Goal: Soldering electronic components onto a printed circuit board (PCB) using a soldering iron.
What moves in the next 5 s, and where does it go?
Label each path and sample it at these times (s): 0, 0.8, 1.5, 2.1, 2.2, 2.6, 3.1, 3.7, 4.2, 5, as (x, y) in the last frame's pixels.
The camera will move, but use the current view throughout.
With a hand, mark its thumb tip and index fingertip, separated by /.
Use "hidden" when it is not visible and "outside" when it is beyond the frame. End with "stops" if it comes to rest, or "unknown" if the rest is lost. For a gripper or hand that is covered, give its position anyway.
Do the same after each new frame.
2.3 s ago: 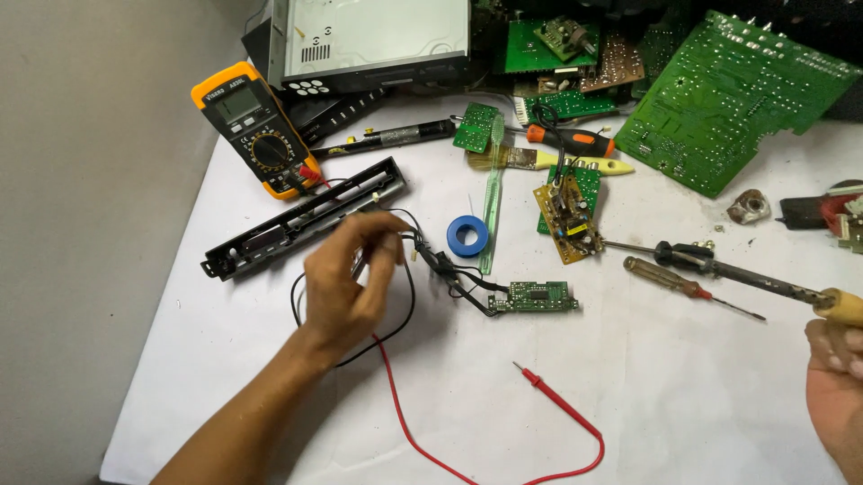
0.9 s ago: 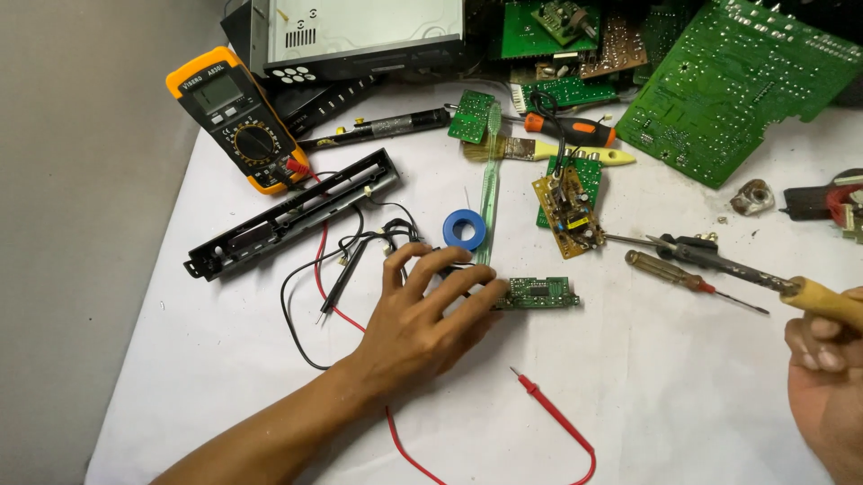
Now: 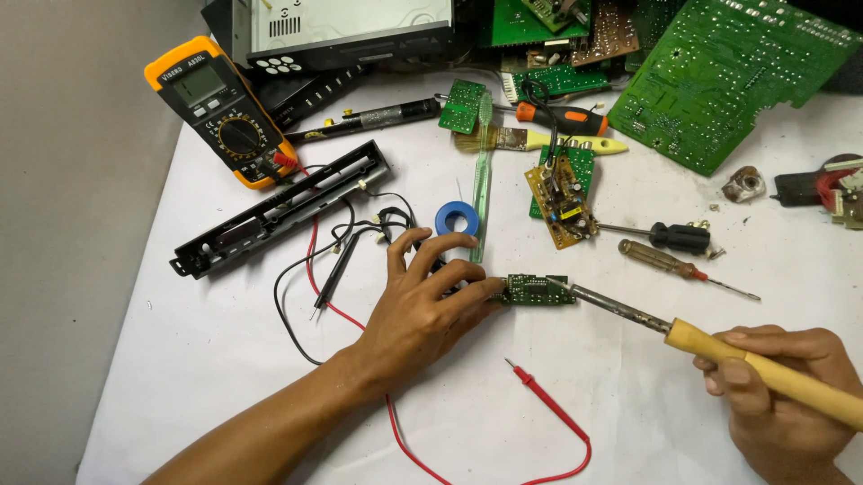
soldering iron with wooden handle: (673, 331) (677, 332) (664, 339) stops
right hand: (728, 348)/(734, 346) (742, 343)/(746, 344) (720, 353)/(724, 351) (713, 350)/(715, 353) (711, 349)/(713, 350) (712, 350)/(716, 347) (709, 351)/(714, 349) (722, 349)/(721, 352) (709, 358)/(720, 356) (720, 355)/(724, 353)

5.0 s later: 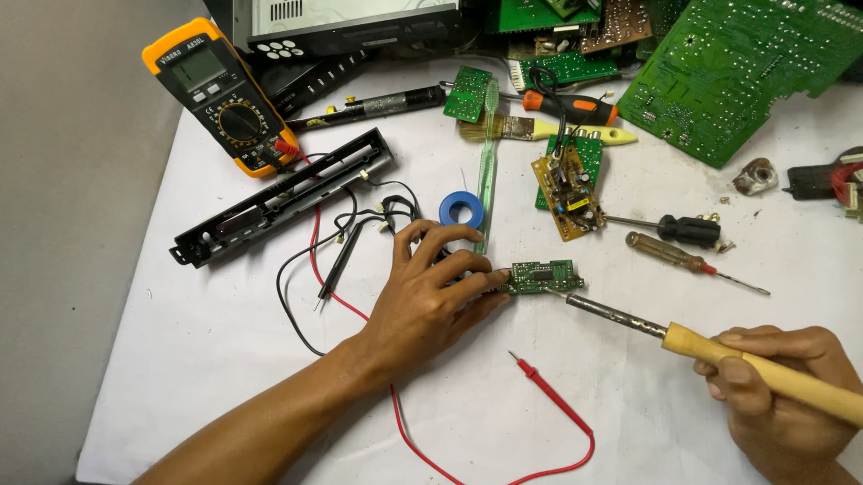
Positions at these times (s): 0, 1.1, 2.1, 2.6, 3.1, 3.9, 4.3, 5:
soldering iron with wooden handle: (669, 335) (669, 330) (690, 334) (670, 329) (667, 325) (665, 324) (665, 326) (674, 327)
right hand: (727, 350)/(731, 347) (731, 342)/(726, 342) (770, 349)/(769, 337) (737, 334)/(728, 336) (733, 330)/(727, 331) (729, 331)/(722, 330) (730, 329)/(719, 331) (742, 337)/(737, 336)

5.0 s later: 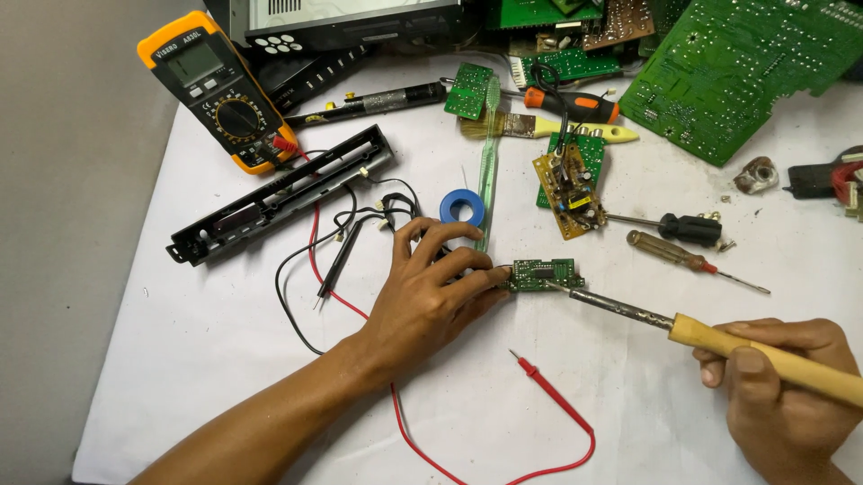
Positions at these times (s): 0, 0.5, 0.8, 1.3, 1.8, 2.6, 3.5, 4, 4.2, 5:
soldering iron with wooden handle: (674, 326) (669, 327) (667, 327) (668, 327) (668, 329) (668, 329) (754, 311) (800, 301) (719, 293) (701, 306)
right hand: (743, 336)/(737, 334) (730, 335)/(725, 337) (728, 335)/(716, 340) stops

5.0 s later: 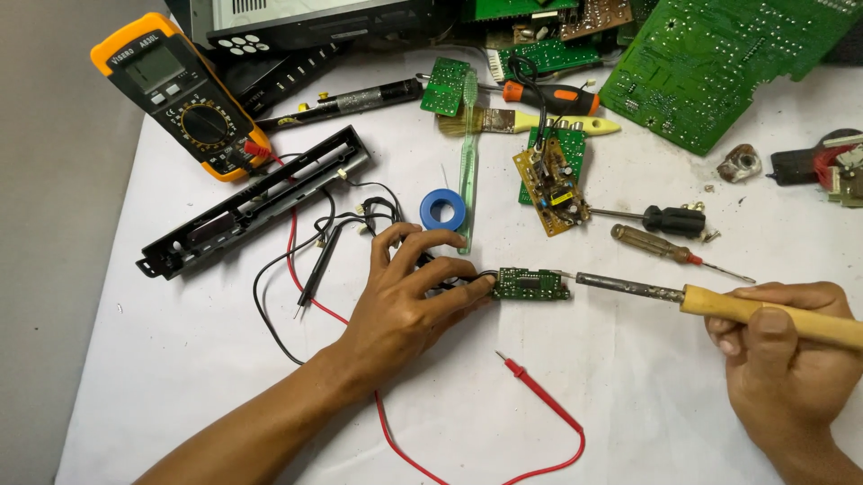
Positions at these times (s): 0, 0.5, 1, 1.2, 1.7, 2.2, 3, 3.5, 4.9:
soldering iron with wooden handle: (686, 298) (676, 309) stops
small green circuit board with black wires: (530, 284) (516, 295) stops
left hand: (490, 293)/(492, 284) (470, 281)/(481, 273) stops
right hand: (766, 298)/(760, 302) (760, 305)/(745, 301) (753, 314)/(745, 304) (750, 310)/(741, 304) (746, 309)/(741, 305) (743, 312)/(741, 307) (741, 315)/(744, 309) (751, 314)/(747, 307) (750, 317)/(746, 306)

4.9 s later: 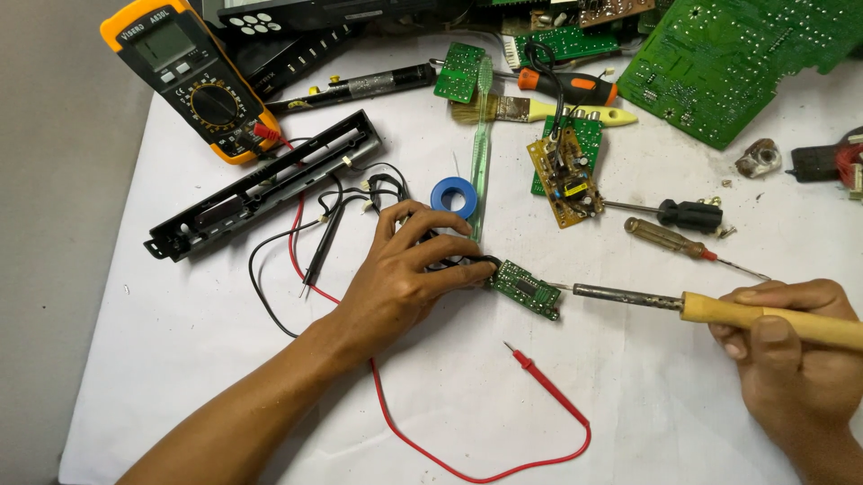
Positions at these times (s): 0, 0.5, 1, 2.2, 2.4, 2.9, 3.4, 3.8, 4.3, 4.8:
soldering iron with wooden handle: (685, 304) (678, 306) (677, 308) (732, 274) (751, 268) (752, 260) (743, 269) (728, 273) (718, 272) (687, 315)
blue solder wire spool: (453, 198) (453, 198) (453, 198) (453, 198) (453, 198) (450, 203) (442, 163) (475, 243) (497, 286) (497, 284)
left hand: (477, 269)/(494, 265) (478, 270)/(495, 265) (477, 268)/(494, 266) (491, 291)/(488, 266) (431, 234)/(430, 214) (451, 224)/(449, 173) (459, 181)/(463, 133) (478, 256)/(505, 218) (494, 300)/(521, 276) (492, 307)/(509, 280)
right hand: (765, 315)/(761, 304) (757, 314)/(755, 304) (758, 317)/(752, 302) (832, 280)/(800, 278) (804, 295)/(807, 275) (789, 297)/(811, 270) (837, 291)/(810, 271) (836, 291)/(791, 270) (826, 275)/(783, 273) (772, 350)/(762, 321)

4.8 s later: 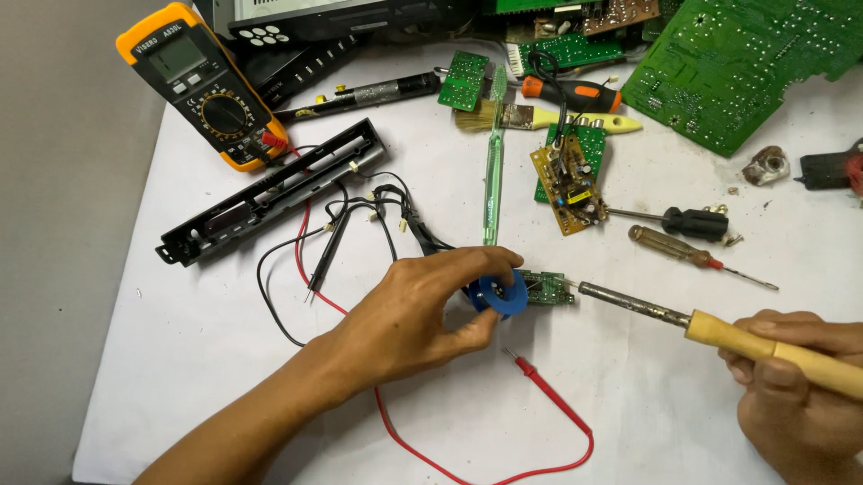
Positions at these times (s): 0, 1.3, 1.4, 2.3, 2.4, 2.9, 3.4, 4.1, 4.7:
soldering iron with wooden handle: (692, 323) (734, 277) (725, 283) (688, 301) (686, 302) (684, 304) stops
small green circuit board with black wires: (541, 288) (539, 313) stops
blue solder wire spool: (499, 291) (501, 304) (504, 310) (492, 315) (493, 314) (499, 319) (502, 320) (507, 320) (510, 323)
left hand: (493, 315)/(510, 288) (498, 318)/(524, 276) (499, 324)/(521, 282) (503, 341)/(494, 300) (504, 340)/(497, 299) (503, 339)/(506, 309) (508, 340)/(509, 310) stops
right hand: (778, 360)/(768, 330) (857, 290)/(791, 272) (842, 295)/(786, 276) (785, 306)/(745, 293) (781, 306)/(742, 296) (779, 314)/(742, 296) (776, 310)/(742, 298) (777, 316)/(739, 299) (773, 317)/(740, 299)

